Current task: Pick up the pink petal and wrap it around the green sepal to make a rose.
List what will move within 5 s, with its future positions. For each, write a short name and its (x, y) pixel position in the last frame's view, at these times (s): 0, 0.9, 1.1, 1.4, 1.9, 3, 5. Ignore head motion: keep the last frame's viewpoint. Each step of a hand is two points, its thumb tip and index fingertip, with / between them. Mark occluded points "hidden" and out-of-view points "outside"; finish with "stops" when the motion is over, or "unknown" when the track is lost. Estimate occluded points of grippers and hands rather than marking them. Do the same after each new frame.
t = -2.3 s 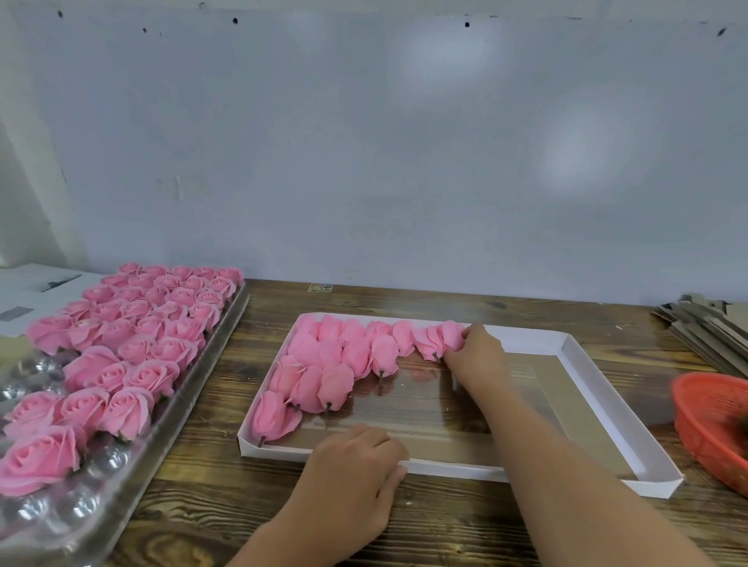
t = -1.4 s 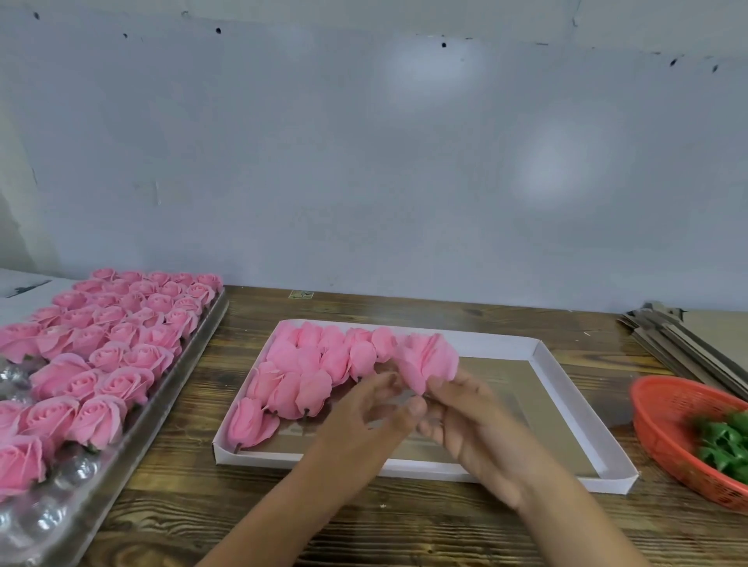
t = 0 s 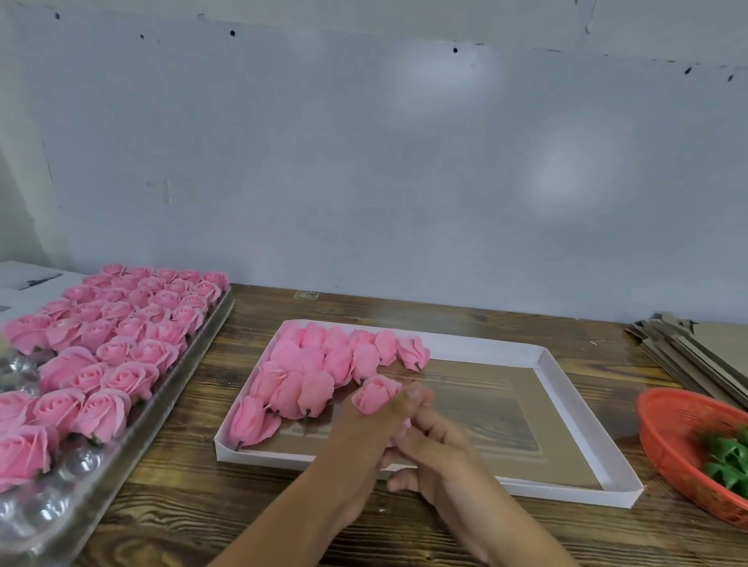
pink rose head: (376, 397) (386, 415) (386, 409) (415, 411) (407, 410) (414, 405) (417, 403)
left hand: (428, 394)/(433, 401) (421, 384)/(429, 391) (424, 378)/(424, 389) (431, 419)/(428, 385) (421, 415)/(419, 386) (425, 405)/(426, 380) (406, 400)/(415, 384)
right hand: (386, 427)/(367, 424) (390, 401)/(369, 426) (389, 420)/(384, 427) (422, 386)/(409, 430) (424, 400)/(410, 392) (416, 405)/(408, 383) (688, 480)/(683, 459)

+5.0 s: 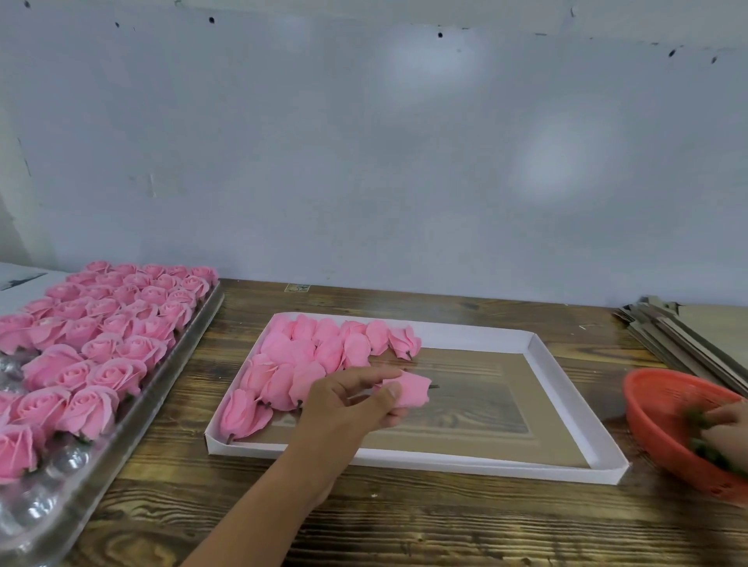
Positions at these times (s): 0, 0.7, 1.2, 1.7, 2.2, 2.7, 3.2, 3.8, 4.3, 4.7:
green sepal: hidden hidden hidden (633, 345) (442, 382) (447, 411) (446, 399) (426, 385) (417, 383) (413, 390)
right hand: (673, 456)/(668, 436) (681, 442)/(693, 437) unknown

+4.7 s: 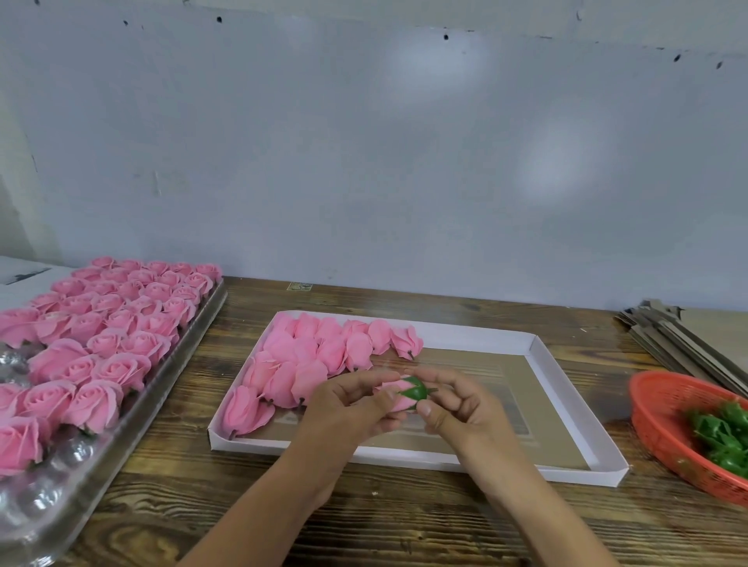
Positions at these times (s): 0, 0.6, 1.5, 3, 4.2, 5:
pink rose head: (396, 394) (394, 399) (401, 384) (410, 400) (392, 411) (408, 394)
green sepal: (415, 389) (413, 398) (417, 406) hidden hidden hidden
left hand: (399, 386)/(407, 372) (404, 402)/(406, 372) (418, 410)/(390, 334) (438, 432)/(422, 361) (427, 419)/(428, 407) (428, 419)/(422, 380)
right hand: (419, 410)/(412, 379) (413, 415)/(408, 383) (404, 417)/(405, 380) (395, 431)/(390, 392) (390, 437)/(387, 415) (399, 430)/(405, 389)

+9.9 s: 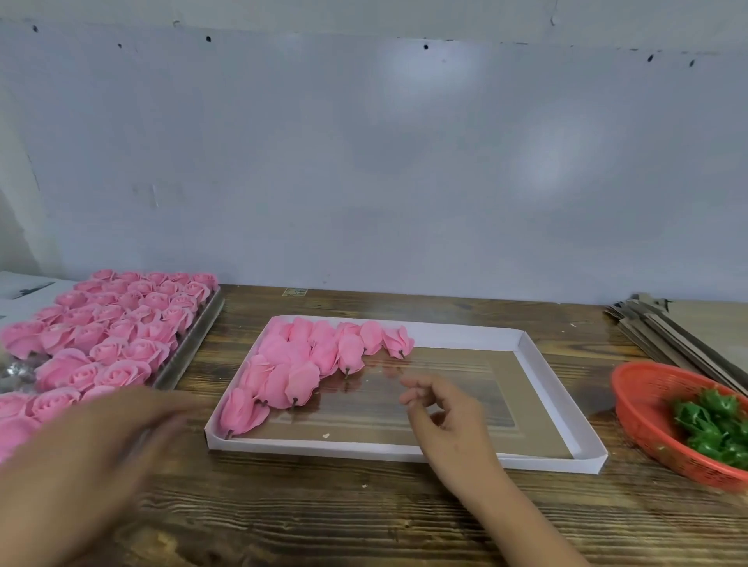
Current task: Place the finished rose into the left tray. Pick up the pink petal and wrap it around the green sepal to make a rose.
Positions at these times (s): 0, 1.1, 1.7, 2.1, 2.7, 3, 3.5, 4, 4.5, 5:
pink rose head: (397, 341) (388, 343) (397, 358) (379, 377) (387, 399) (385, 403) (361, 388) (365, 389) (369, 402) (371, 403)

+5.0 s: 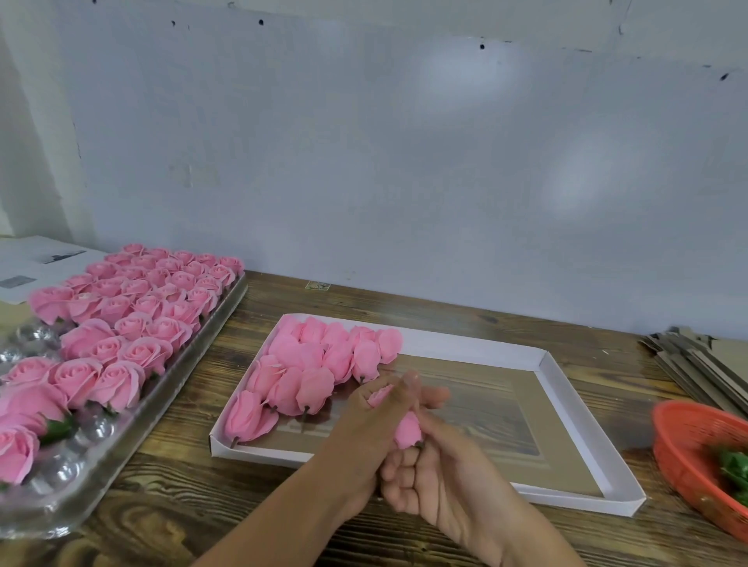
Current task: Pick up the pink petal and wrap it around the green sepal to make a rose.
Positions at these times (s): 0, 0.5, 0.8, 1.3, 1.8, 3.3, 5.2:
pink rose head: (396, 412) (395, 411) (396, 406) (423, 400) (431, 406) stops
left hand: (422, 362)/(444, 393) (414, 368)/(444, 391) (417, 365)/(440, 384) (440, 404)/(444, 375) stops
right hand: (408, 398)/(369, 443) (411, 397)/(378, 444) (407, 404)/(386, 418) (432, 386)/(423, 383) (453, 378)/(422, 395) (680, 458)/(711, 454) (697, 414)/(683, 404)

